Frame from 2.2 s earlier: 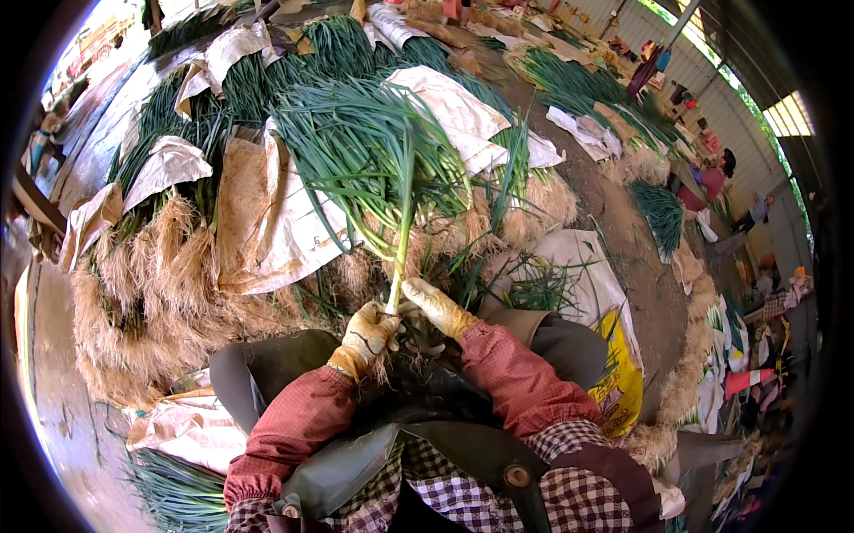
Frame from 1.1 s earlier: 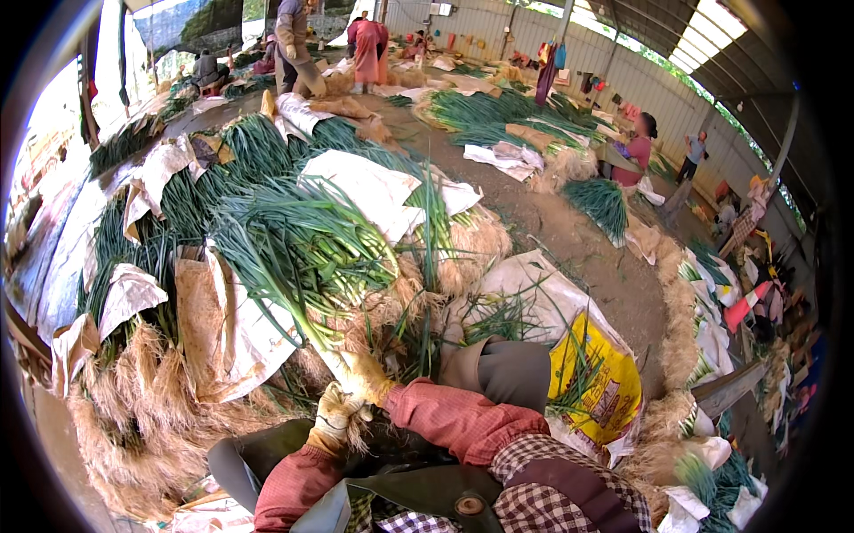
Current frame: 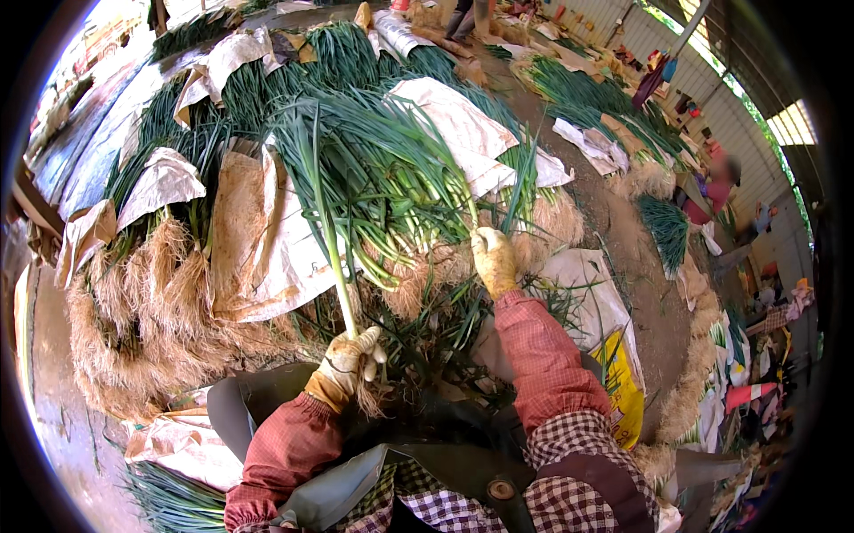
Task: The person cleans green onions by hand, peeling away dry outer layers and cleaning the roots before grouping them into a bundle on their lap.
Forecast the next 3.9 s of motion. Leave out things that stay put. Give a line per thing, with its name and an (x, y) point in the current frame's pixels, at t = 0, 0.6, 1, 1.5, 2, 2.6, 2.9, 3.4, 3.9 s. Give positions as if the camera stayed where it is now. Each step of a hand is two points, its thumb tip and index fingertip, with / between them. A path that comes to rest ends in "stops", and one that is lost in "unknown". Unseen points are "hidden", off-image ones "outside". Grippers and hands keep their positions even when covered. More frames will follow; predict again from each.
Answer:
bunch of green onions: (328, 233) (333, 243) (338, 242) (361, 255) (331, 247) (297, 232) (309, 235) (307, 250) (318, 233)
left hand: (374, 330)/(374, 352) (362, 325)/(366, 321) (368, 333)/(367, 327) (396, 360)/(387, 353) (363, 335)/(365, 332) (346, 315)/(346, 318) (354, 319)/(354, 315) (360, 336)/(349, 336) (343, 325)/(341, 314)
right hand: (473, 235)/(477, 232) (369, 347)/(368, 321) (437, 271)/(437, 273) (395, 233)/(406, 235) (366, 357)/(362, 347) (475, 165)/(485, 148) (404, 256)/(413, 251) (369, 286)/(381, 267) (324, 326)/(326, 317)

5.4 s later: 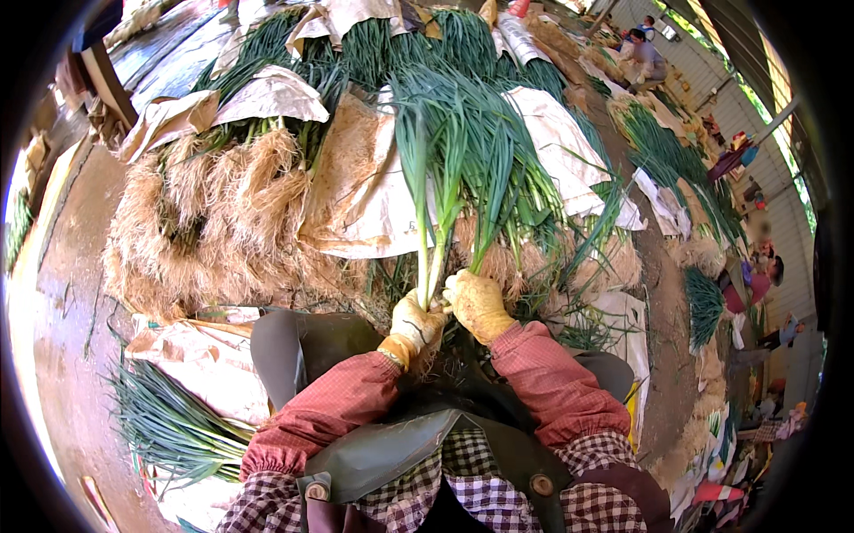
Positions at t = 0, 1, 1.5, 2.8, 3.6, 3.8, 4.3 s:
left hand: (447, 309)/(436, 295) (444, 312)/(447, 304) (447, 313)/(452, 306) (429, 300)/(432, 295) (437, 310)/(441, 305) (438, 305)/(441, 300) (439, 302)/(440, 303)
right hand: (436, 300)/(434, 300) (458, 292)/(447, 291) (473, 238)/(484, 230) (459, 264)/(450, 263) (455, 265)/(443, 262) (439, 293)/(432, 293) (443, 325)/(447, 325)

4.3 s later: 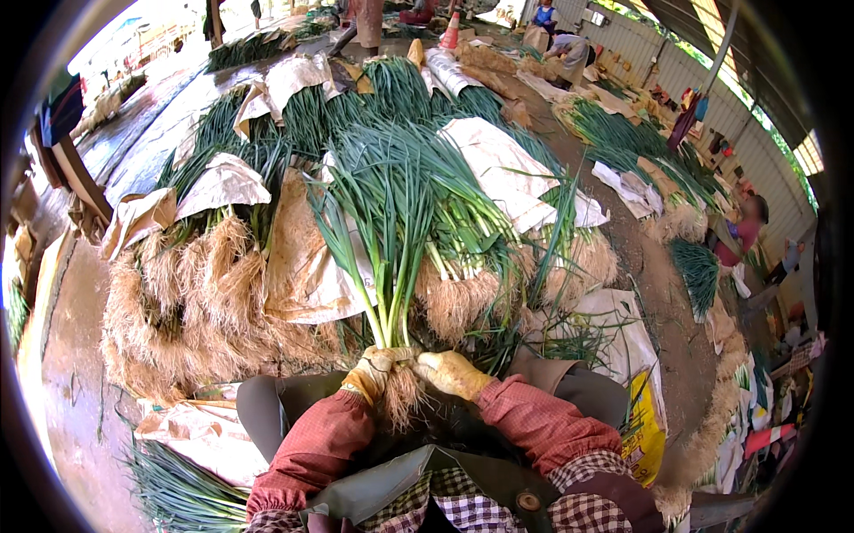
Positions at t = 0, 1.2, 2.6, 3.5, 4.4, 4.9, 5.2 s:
bunch of green onions: (383, 273) (351, 260) (358, 275) (373, 265) (373, 265) (375, 272) (379, 279)
left hand: (407, 348)/(410, 348) (397, 335)/(402, 325) (391, 341)/(387, 336) (401, 334)/(412, 333) (413, 346)/(413, 352) (405, 347)/(409, 347) (406, 352)/(411, 349)
right hand: (418, 369)/(423, 367) (445, 276)/(459, 260) (405, 321)/(397, 285) (409, 329)/(399, 321) (410, 330)/(401, 332) (412, 330)/(404, 334) (432, 297)/(436, 301)

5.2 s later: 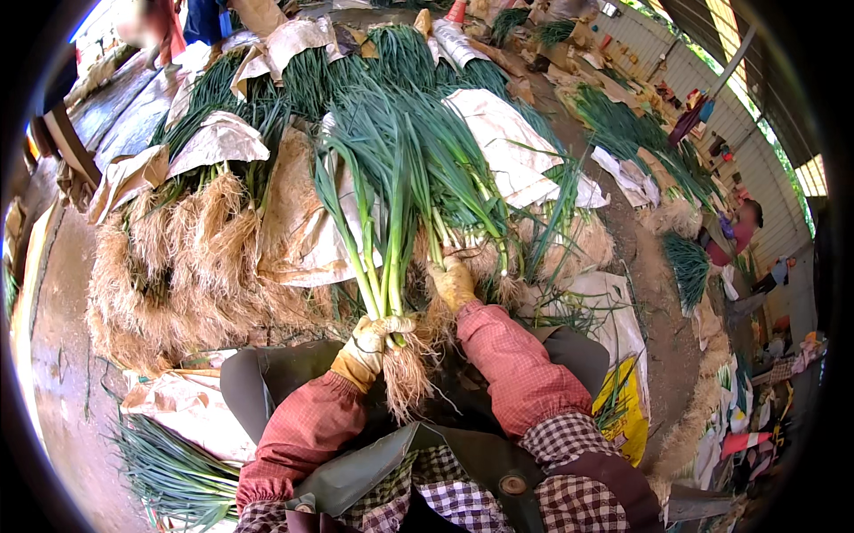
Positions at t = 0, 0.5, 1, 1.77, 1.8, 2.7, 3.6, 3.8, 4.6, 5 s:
bunch of green onions: (378, 240) (374, 241) (355, 244) (351, 241) (354, 244) (363, 244) (369, 248) (368, 245) (362, 245) (388, 251)
left hand: (402, 317)/(407, 314) (401, 316)/(410, 309) (392, 316)/(396, 313) (386, 312)/(391, 307) (395, 317)/(399, 313) (399, 320)/(404, 317) (396, 313)/(401, 317) (384, 313)/(396, 312) (382, 313)/(389, 317) (396, 331)/(408, 329)
right hand: (427, 262)/(431, 267) (403, 260)/(400, 263) (421, 261)/(426, 268) (514, 251)/(514, 262) (506, 255)/(507, 264) (429, 282)/(429, 291) (413, 307)/(409, 305) (415, 348)/(415, 347) (404, 325)/(399, 324) (431, 309)/(422, 297)

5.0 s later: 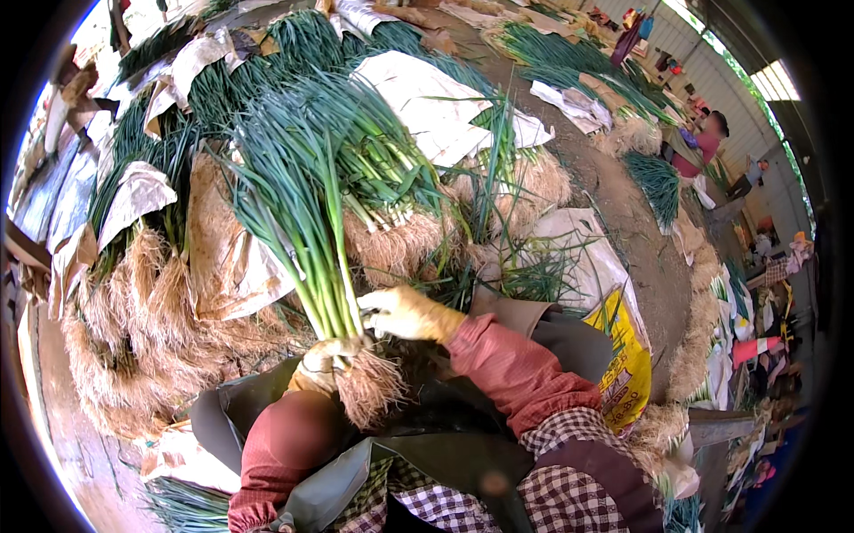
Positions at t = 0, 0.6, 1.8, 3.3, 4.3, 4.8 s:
bunch of green onions: (314, 260) (281, 251) (268, 265) (292, 277) (300, 278) (301, 276)
left hand: (342, 343)/(358, 335) (322, 323)/(330, 305) (323, 332)/(330, 315) (331, 348)/(338, 334) (343, 345)/(353, 334) (337, 343)/(346, 335)
right hand: (379, 307)/(366, 296) (541, 211)/(536, 209) (312, 261)/(319, 237) (544, 199)/(538, 206) (411, 356)/(417, 348) (379, 372)/(380, 365)

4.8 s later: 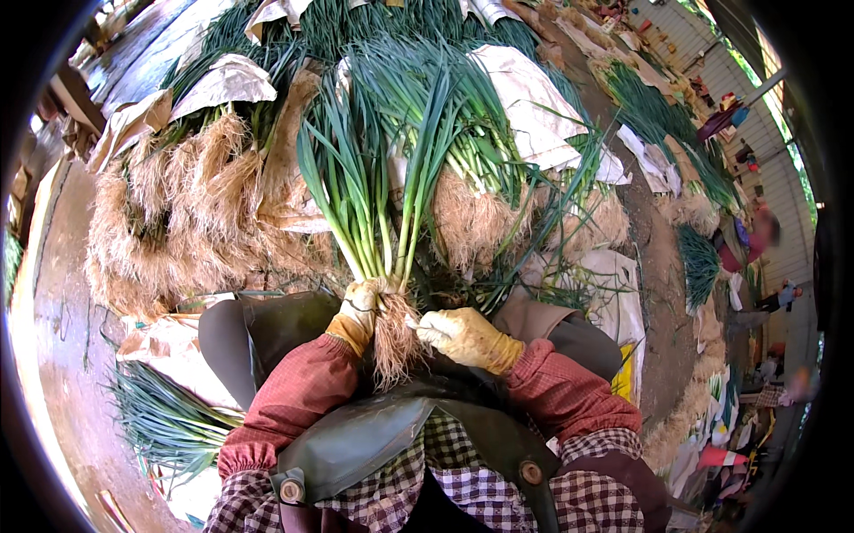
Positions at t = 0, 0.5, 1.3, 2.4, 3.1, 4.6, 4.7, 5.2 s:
bunch of green onions: (374, 213) (369, 212) (369, 204) (500, 175) (430, 174) (309, 93) (296, 83) (52, 233)
left hand: (385, 286)/(394, 283) (393, 289)/(400, 287) (381, 286)/(395, 283) (377, 276)/(382, 282) (409, 243)/(387, 195) (203, 104)/(218, 67) (169, 104)/(189, 63) (31, 302)/(32, 282)
right hand: (424, 323)/(425, 318) (400, 273)/(402, 262) (414, 248)/(410, 249) (525, 149)/(509, 134) (425, 176)/(413, 172) (400, 216)/(376, 176) (404, 194)/(385, 163) (475, 203)/(483, 198)

